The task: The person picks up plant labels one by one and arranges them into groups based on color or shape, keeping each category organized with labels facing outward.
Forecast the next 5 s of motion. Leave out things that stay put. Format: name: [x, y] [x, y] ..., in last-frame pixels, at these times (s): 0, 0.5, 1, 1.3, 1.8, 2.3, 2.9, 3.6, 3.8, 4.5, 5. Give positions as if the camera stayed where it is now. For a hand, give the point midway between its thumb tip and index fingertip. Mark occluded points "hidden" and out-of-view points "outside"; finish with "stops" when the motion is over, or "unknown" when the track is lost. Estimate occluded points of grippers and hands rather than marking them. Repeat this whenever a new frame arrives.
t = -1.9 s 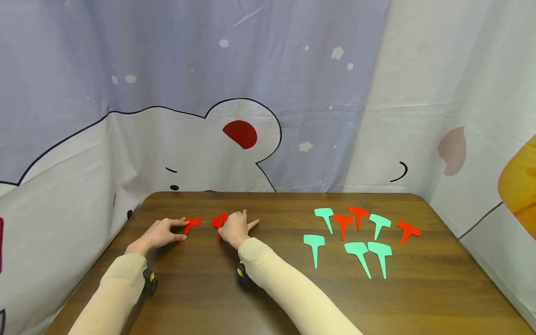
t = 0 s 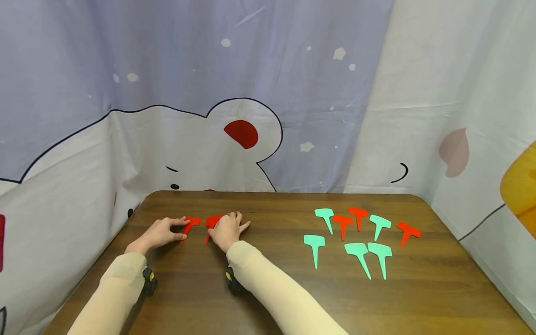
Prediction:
right hand: [214, 230] [211, 231] [214, 223] [219, 219] [224, 218] [241, 215] [267, 210] [294, 208] [303, 208] [324, 210] [335, 215]

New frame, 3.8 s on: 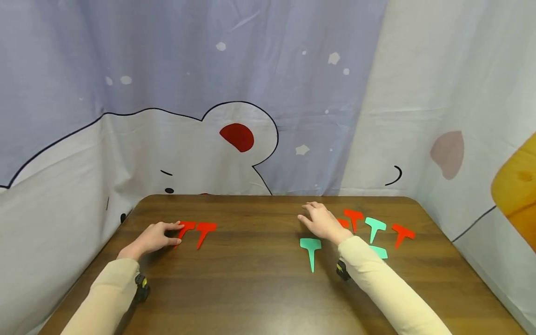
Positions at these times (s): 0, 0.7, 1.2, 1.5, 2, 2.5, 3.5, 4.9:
right hand: [299, 211] [321, 213] [331, 217] [336, 220] [339, 227] [338, 230] [342, 226] [343, 226]

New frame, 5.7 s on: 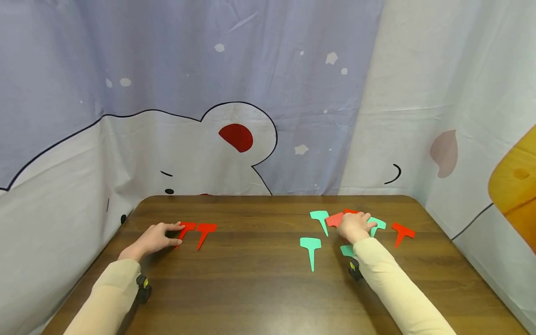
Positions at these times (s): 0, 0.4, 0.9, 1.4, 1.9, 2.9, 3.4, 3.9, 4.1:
red T-shaped plant label: [336, 221] [336, 221] [335, 220] [335, 220] [335, 219] [323, 216] [307, 212] [290, 211] [284, 212]
right hand: [341, 228] [341, 230] [341, 229] [341, 227] [341, 225] [332, 225] [317, 222] [296, 222] [292, 222]

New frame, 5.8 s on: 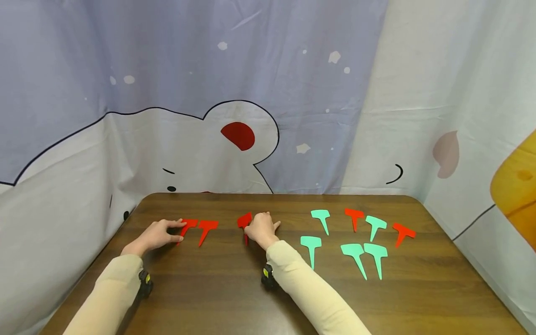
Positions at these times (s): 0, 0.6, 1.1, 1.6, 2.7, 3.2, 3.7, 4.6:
red T-shaped plant label: [245, 223] [236, 225] [229, 225] [227, 226] stops
right hand: [250, 229] [242, 231] [236, 233] [232, 234] [230, 234] [232, 232] [238, 222] [264, 215]

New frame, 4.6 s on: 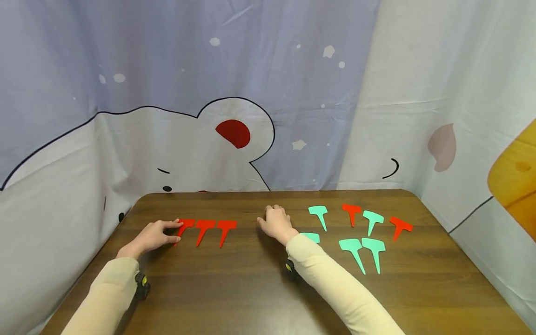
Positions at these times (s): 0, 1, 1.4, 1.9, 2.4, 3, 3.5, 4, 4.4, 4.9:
right hand: [261, 213] [285, 209] [299, 207] [318, 205] [334, 205] [347, 209] [352, 213] stops

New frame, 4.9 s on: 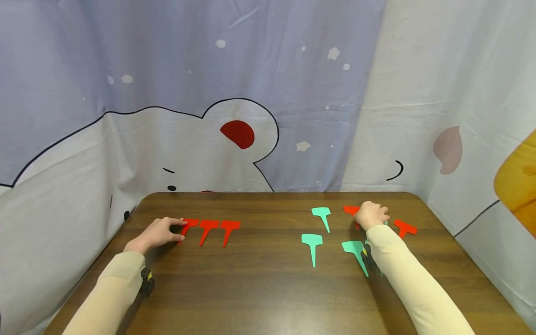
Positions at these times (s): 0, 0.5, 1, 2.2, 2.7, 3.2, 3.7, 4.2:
red T-shaped plant label: [353, 211] [354, 211] [353, 211] [352, 206] [353, 206] [344, 205] [332, 206] [318, 207]
right hand: [358, 215] [359, 215] [359, 216] [355, 214] [356, 211] [347, 213] [334, 216] [320, 219]

